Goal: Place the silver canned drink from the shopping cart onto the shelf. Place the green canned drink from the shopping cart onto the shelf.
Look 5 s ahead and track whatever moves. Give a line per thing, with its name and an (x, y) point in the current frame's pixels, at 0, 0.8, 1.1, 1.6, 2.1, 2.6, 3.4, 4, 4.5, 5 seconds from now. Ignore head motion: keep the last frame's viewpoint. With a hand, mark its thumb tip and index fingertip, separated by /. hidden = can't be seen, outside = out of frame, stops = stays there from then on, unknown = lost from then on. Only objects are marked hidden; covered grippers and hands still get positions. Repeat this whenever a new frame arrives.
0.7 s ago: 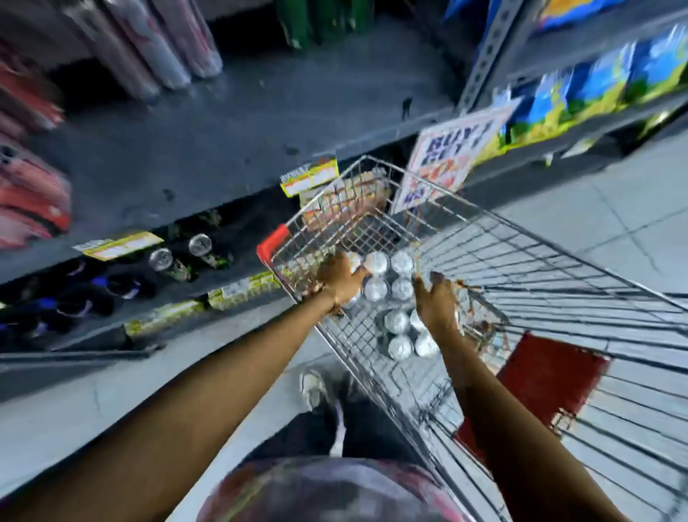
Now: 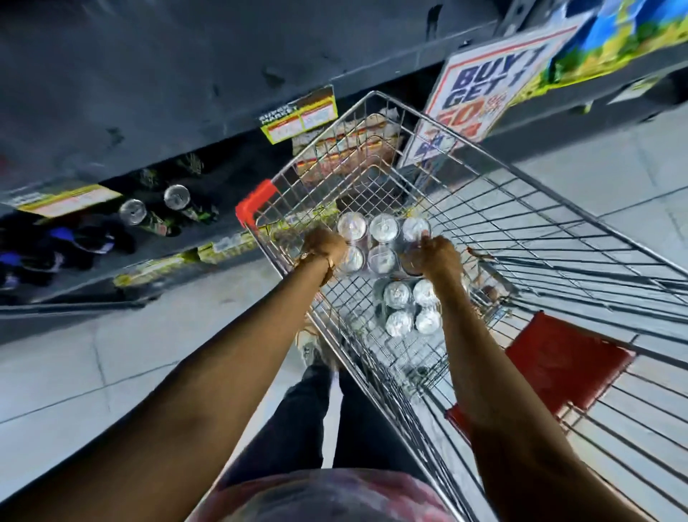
six-pack of silver cans: (380, 245) (231, 53) (171, 23) (158, 17) (115, 33) stops
six-pack of green cans: (412, 309) (412, 309) (412, 309) (412, 309) (412, 309) (424, 305) (407, 42) outside outside outside
left hand: (342, 234)/(337, 240) outside outside outside (376, 223)/(341, 191) (403, 295)/(392, 313) outside/(290, 57) outside outside outside
right hand: (417, 236)/(422, 251) outside outside outside (423, 213)/(428, 214) (443, 295)/(445, 309) outside/(513, 75) outside outside outside

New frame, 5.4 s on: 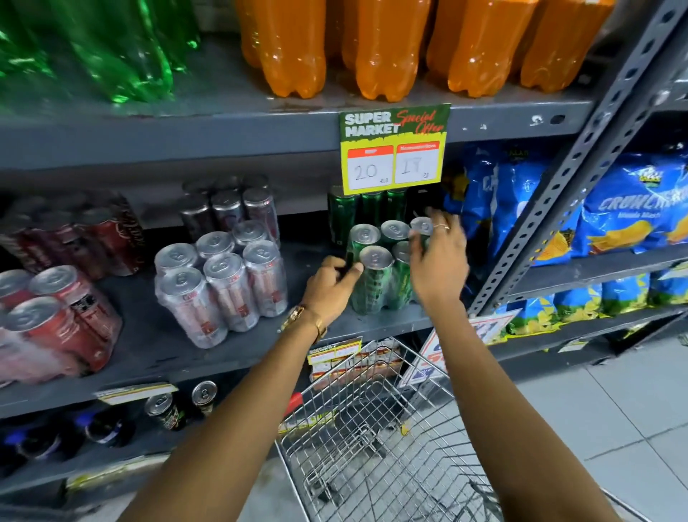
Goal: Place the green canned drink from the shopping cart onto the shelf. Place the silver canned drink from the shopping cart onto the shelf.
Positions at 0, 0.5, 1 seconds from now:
six-pack of silver cans: (221, 282) (242, 279) (252, 283)
left hand: (360, 263)/(348, 271) (183, 273)/(180, 286) (174, 270)/(186, 280)
right hand: (418, 230)/(430, 211) (240, 245)/(256, 247) (253, 256)/(272, 254)

